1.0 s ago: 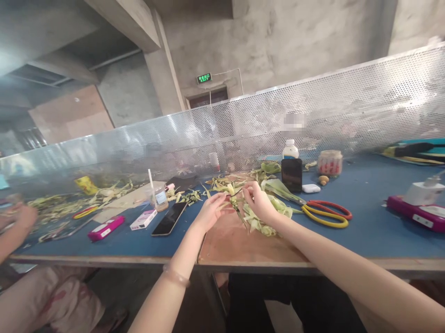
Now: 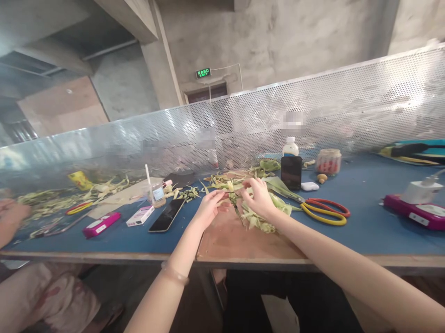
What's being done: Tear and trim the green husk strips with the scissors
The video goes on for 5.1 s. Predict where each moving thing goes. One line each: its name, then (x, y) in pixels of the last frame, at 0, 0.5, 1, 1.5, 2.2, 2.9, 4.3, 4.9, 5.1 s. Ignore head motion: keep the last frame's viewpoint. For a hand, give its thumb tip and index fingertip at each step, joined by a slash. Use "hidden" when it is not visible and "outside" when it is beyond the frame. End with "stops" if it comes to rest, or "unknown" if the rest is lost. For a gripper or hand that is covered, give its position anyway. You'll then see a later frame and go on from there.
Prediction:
small corn husk bundle tied with black string: (233, 195) (234, 194) (234, 194) (233, 194) (234, 195) (234, 195) (232, 195) (233, 209) (234, 213)
left hand: (224, 193)/(226, 194) (227, 196)/(227, 196) (227, 196)/(228, 196) (226, 195)/(226, 196) (227, 196)/(228, 197) (228, 196)/(229, 197) (223, 194)/(221, 198) (228, 213)/(226, 217) (229, 216)/(227, 219)
right hand: (244, 191)/(243, 188) (236, 189)/(236, 194) (235, 192)/(235, 195) (241, 195)/(234, 194) (239, 195)/(234, 196) (239, 195)/(235, 196) (246, 193)/(243, 198) (243, 208)/(240, 212) (244, 211)/(238, 214)

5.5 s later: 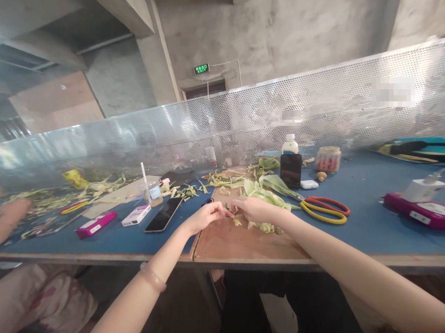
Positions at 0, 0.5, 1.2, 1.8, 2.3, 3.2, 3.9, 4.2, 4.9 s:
left hand: (227, 213)/(223, 218) (226, 209)/(225, 216) (226, 213)/(227, 213) (227, 214)/(230, 212) (228, 213)/(229, 213) (227, 212)/(225, 211) (225, 209)/(228, 207) (225, 211)/(228, 209) (225, 213)/(227, 213)
right hand: (247, 213)/(236, 214) (238, 216)/(237, 218) (235, 209)/(232, 212) (228, 210)/(229, 212) (229, 210)/(231, 209) (228, 214)/(230, 215) (230, 211)/(230, 212) stops

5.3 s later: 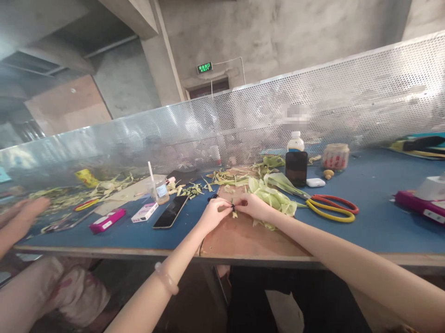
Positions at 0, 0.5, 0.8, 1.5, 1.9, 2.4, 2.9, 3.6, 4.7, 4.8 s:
small corn husk bundle tied with black string: (234, 210) (234, 212) (234, 212) (233, 210) (232, 209) (232, 208) (234, 210) (240, 194) (242, 181) (242, 181)
left hand: (232, 210)/(233, 211) (233, 211)/(234, 209) (232, 209)/(233, 210) (228, 208)/(228, 208) (225, 206)/(223, 208) (220, 205)/(219, 207) (220, 210)/(224, 202) (232, 197)/(238, 188) (243, 186)/(243, 179) (244, 186)/(243, 180)
right hand: (237, 209)/(235, 209) (236, 209)/(236, 211) (236, 210)/(236, 211) (240, 210)/(238, 211) (245, 211)/(241, 212) (247, 210)/(244, 212) (247, 206)/(241, 203) (242, 193)/(238, 193) (248, 180)/(249, 182) (248, 181)/(249, 183)

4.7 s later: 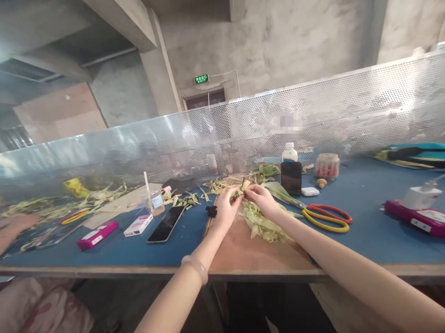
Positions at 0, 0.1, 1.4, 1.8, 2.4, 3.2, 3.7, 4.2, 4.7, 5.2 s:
small corn husk bundle tied with black string: (240, 192) (240, 192) (245, 187) (243, 186) (241, 196) (245, 202) (244, 203) (246, 207) (244, 212) (243, 215)
left hand: (241, 197)/(240, 190) (241, 197)/(240, 190) (246, 191)/(249, 185) (239, 186)/(242, 184) (242, 190)/(241, 189) (245, 198)/(244, 202) (244, 202)/(244, 204) (246, 201)/(245, 202) (244, 208)/(244, 209) (244, 210)/(241, 209)
right hand: (246, 191)/(246, 192) (246, 193)/(247, 194) (250, 185)/(250, 189) (243, 188)/(243, 190) (244, 193)/(244, 196) (249, 201)/(250, 204) (248, 201)/(246, 204) (249, 202)/(248, 205) (248, 207)/(243, 204) (248, 209)/(242, 204)

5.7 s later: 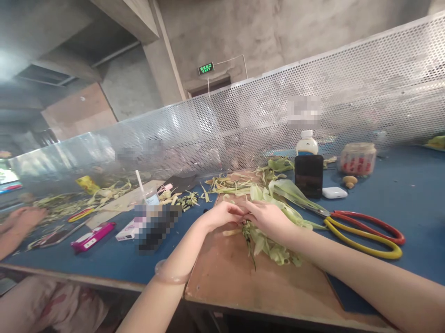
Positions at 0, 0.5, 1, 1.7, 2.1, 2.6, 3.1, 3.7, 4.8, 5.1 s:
right hand: (247, 215)/(243, 213) (247, 212)/(241, 202) (247, 211)/(244, 213) (250, 212)/(248, 214) (248, 216)/(245, 216) stops

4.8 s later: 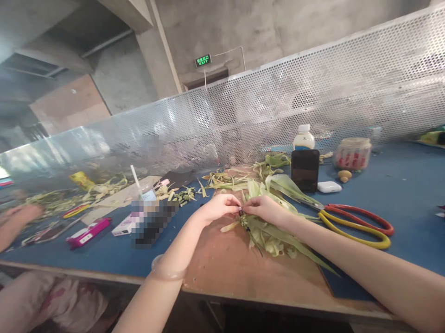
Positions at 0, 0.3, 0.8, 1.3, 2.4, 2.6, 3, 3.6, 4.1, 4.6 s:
small corn husk bundle tied with black string: (243, 218) (243, 218) (243, 218) (243, 219) (242, 216) (241, 214) (242, 213) (242, 210) stops
left hand: (243, 211)/(242, 208) (242, 210)/(242, 208) (242, 210)/(243, 208) (242, 211)/(242, 210) (238, 201)/(239, 207) (237, 205)/(238, 209) (237, 207)/(240, 210) (239, 208)/(241, 204) (237, 203)/(241, 201) (238, 203)/(241, 199)
right hand: (244, 210)/(242, 212) (244, 210)/(243, 213) (245, 210)/(245, 215) (243, 213)/(244, 214) (245, 213)/(241, 214) (244, 209)/(240, 210) (244, 206)/(238, 207) (244, 204)/(238, 204) (243, 201)/(239, 202) (244, 200)/(239, 200)

